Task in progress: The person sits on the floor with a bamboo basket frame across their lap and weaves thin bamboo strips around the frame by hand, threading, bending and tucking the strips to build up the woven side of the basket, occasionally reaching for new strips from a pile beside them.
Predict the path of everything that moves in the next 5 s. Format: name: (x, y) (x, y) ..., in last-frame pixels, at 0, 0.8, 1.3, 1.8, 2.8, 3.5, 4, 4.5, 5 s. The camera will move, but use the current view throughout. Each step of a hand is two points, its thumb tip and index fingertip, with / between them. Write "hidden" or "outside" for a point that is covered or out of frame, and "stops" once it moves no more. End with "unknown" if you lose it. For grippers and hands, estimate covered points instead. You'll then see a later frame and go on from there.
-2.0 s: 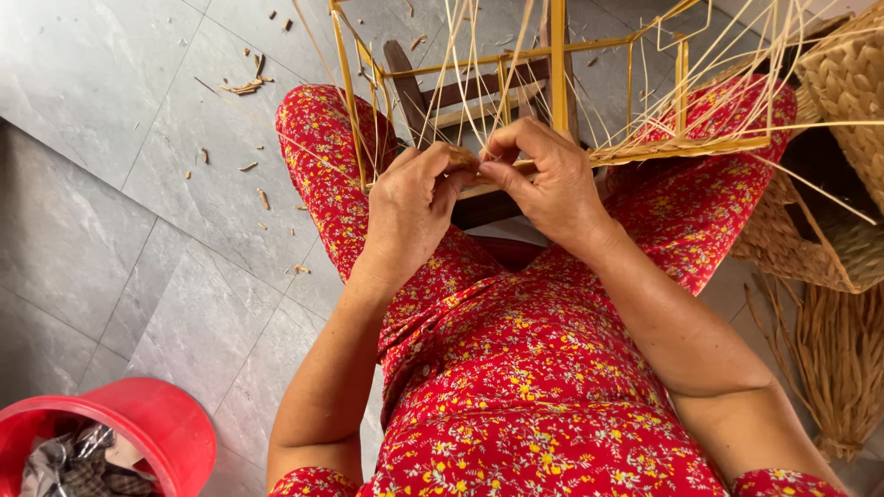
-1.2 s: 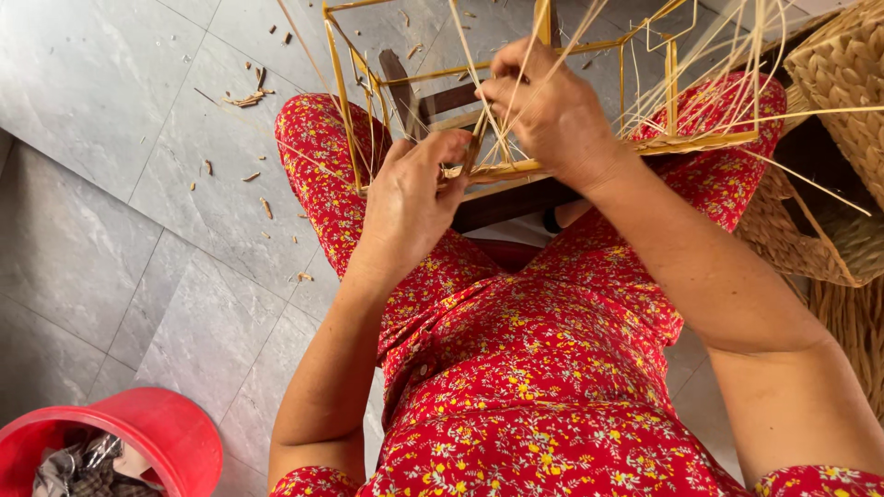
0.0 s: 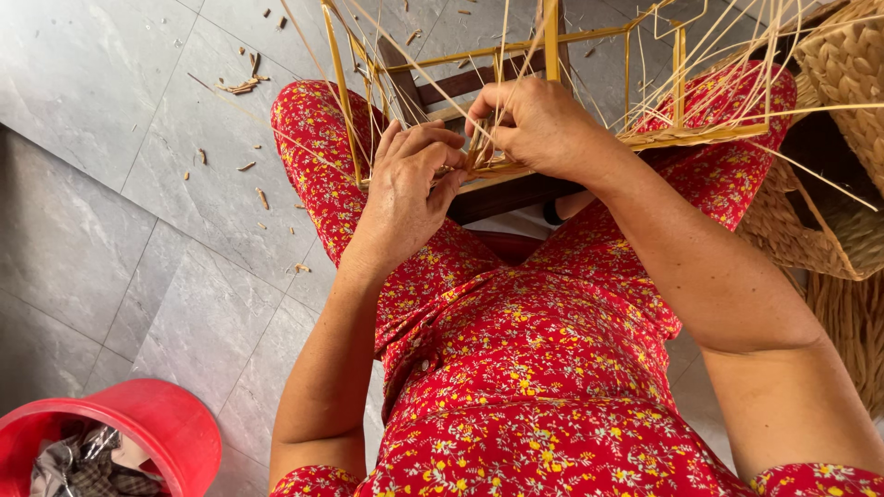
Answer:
short tan weaving strand: (478, 144) (474, 142) (478, 161) (494, 181) (494, 165) (485, 142) (482, 144) (482, 151) (487, 152)
left hand: (461, 177)/(457, 165) (461, 167)/(458, 162) (463, 160)/(458, 157) (471, 167)/(471, 151) (484, 174)/(470, 166) (481, 178)/(465, 157) (476, 173)/(462, 148) (474, 179)/(465, 156) (479, 166)/(466, 167)
right hand: (494, 130)/(476, 126) (505, 134)/(497, 114) (500, 183)/(490, 201) (513, 198)/(514, 206) (504, 166)/(506, 154) (498, 117)/(484, 104) (491, 130)/(474, 131) (483, 145)/(472, 134) (491, 197)/(475, 200)

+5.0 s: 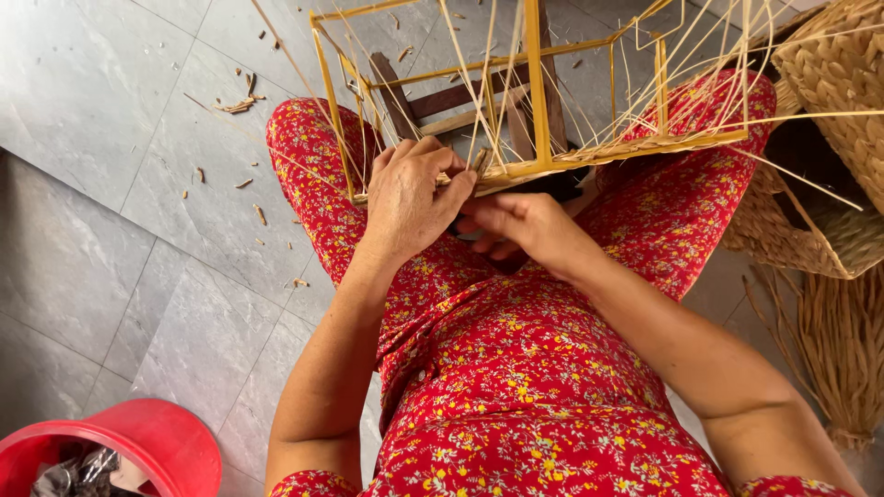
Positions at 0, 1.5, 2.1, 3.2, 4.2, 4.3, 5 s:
short tan weaving strand: (478, 163) (476, 148) (487, 144) (485, 165) (493, 176) (494, 181) (506, 208)
left hand: (470, 176)/(458, 178) (477, 180)/(465, 173) (482, 161)/(471, 165) (487, 188)/(469, 175) (484, 166)/(470, 168) (482, 166)/(470, 168) (484, 165)/(473, 160)
right hand: (484, 206)/(469, 210) (503, 169)/(510, 157) (502, 124)/(473, 108) (501, 157)/(496, 143) (519, 184)/(521, 184) (507, 190)/(504, 201) (530, 230)/(529, 246)

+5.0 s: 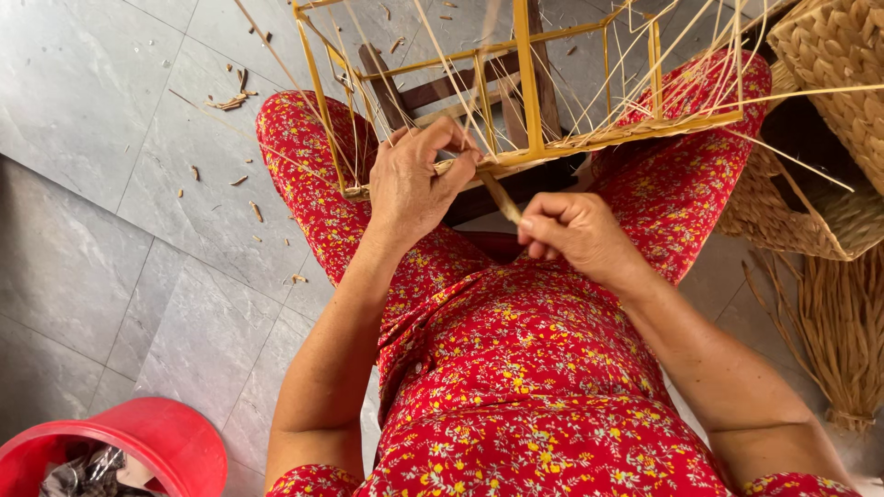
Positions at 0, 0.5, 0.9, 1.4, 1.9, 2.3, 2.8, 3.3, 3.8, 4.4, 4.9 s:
short tan weaving strand: (501, 197) (500, 156) (495, 124) (490, 149) (482, 151) (477, 156) (497, 165) (505, 173) (511, 157) (507, 148) (496, 155)
left hand: (477, 155)/(466, 149) (486, 166)/(468, 152) (487, 149)/(467, 153) (487, 176)/(471, 154) (485, 172)/(461, 150) (477, 173)/(463, 148) (487, 162)/(470, 157) (482, 165)/(475, 155) (495, 168)/(489, 153) (495, 149)/(484, 151) (477, 171)/(461, 147)
right hand: (525, 219)/(525, 235) (520, 148)/(505, 138) (519, 166)/(514, 148) (507, 142)/(496, 130) (486, 144)/(487, 132) (489, 150)/(486, 142) (519, 162)/(522, 161) (525, 171)/(521, 182) (521, 166)/(522, 152) (526, 152)/(513, 138) (519, 144)/(509, 138)

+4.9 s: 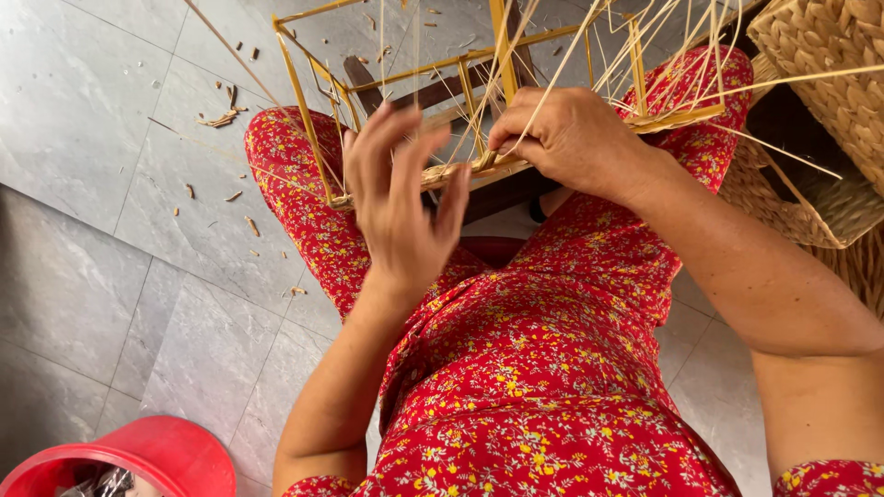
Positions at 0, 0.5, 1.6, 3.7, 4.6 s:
yellow basket frame with thin bamboo spokes: (507, 77) (507, 78) (503, 81) (483, 82) (501, 79)
left hand: (466, 178)/(448, 156) (498, 165)/(479, 150) (477, 165)/(474, 157) (478, 168)/(468, 166) (498, 170)/(486, 169)
right hand: (507, 148)/(497, 143) (504, 149)/(493, 138) (521, 169)/(521, 159) unknown

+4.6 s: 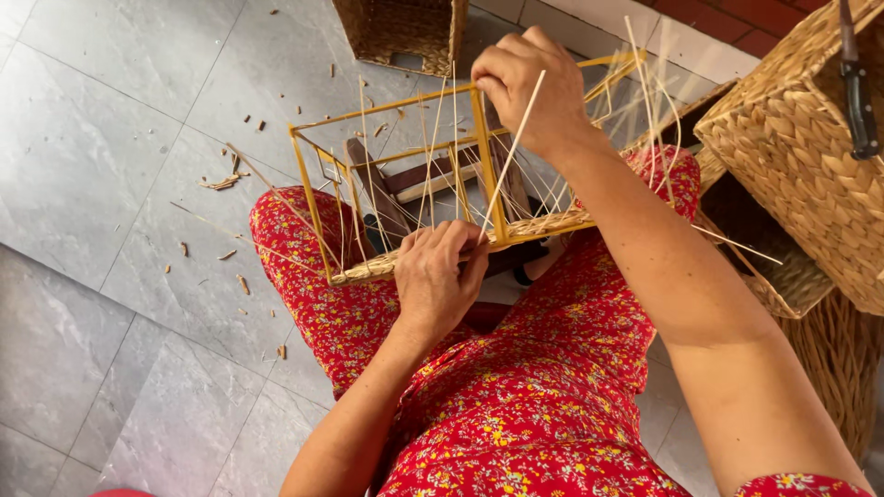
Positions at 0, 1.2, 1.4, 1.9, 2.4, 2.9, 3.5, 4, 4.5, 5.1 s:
yellow basket frame with thin bamboo spokes: (486, 166) (489, 165) (492, 171) (487, 165) (464, 173) (460, 170) (463, 165) (489, 175) stops
long dried fiber strip: hidden hidden hidden hidden hidden outside outside (791, 243) (669, 247) (627, 278)
left hand: (484, 244)/(473, 243) (489, 246)/(479, 243) (494, 247)/(484, 242) (485, 244)/(475, 242) (452, 245)/(446, 240) (448, 244)/(440, 238) (452, 241)/(449, 233) (496, 320)/(490, 286) (541, 353)/(539, 353) (494, 377)/(497, 373)
right hand: (473, 75)/(477, 74) (467, 81)/(473, 82) (438, 107)/(425, 66) (404, 121)/(406, 103) (857, 143)/(851, 125) outside outside (626, 313)/(630, 298) (591, 285)/(594, 272) (698, 247)/(686, 246)

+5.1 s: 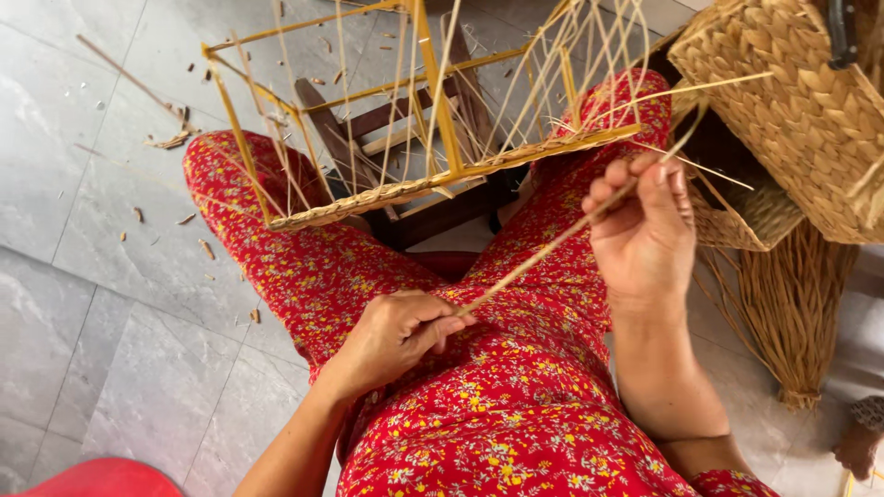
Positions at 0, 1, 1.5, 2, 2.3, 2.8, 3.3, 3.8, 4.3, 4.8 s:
long dried fiber strip: (594, 214) (449, 237) (382, 290) (451, 207) (474, 211) (485, 217) (456, 252) (445, 260) (434, 267) (424, 274)
black-handled knife: (840, 28) (840, 28) (840, 28) (654, 166) (547, 247) (498, 243) (453, 231) (820, 167) outside outside
left hand: (461, 323)/(466, 319) (415, 216)/(430, 215) (343, 232)/(354, 223) (432, 231)/(439, 217) (452, 236)/(458, 223) (454, 246)/(457, 234) (445, 247)/(440, 240) (404, 258)/(413, 251) (401, 255)/(401, 246) (413, 258)/(413, 249)
right hand: (667, 177)/(656, 177) (503, 272)/(498, 274) outside unknown

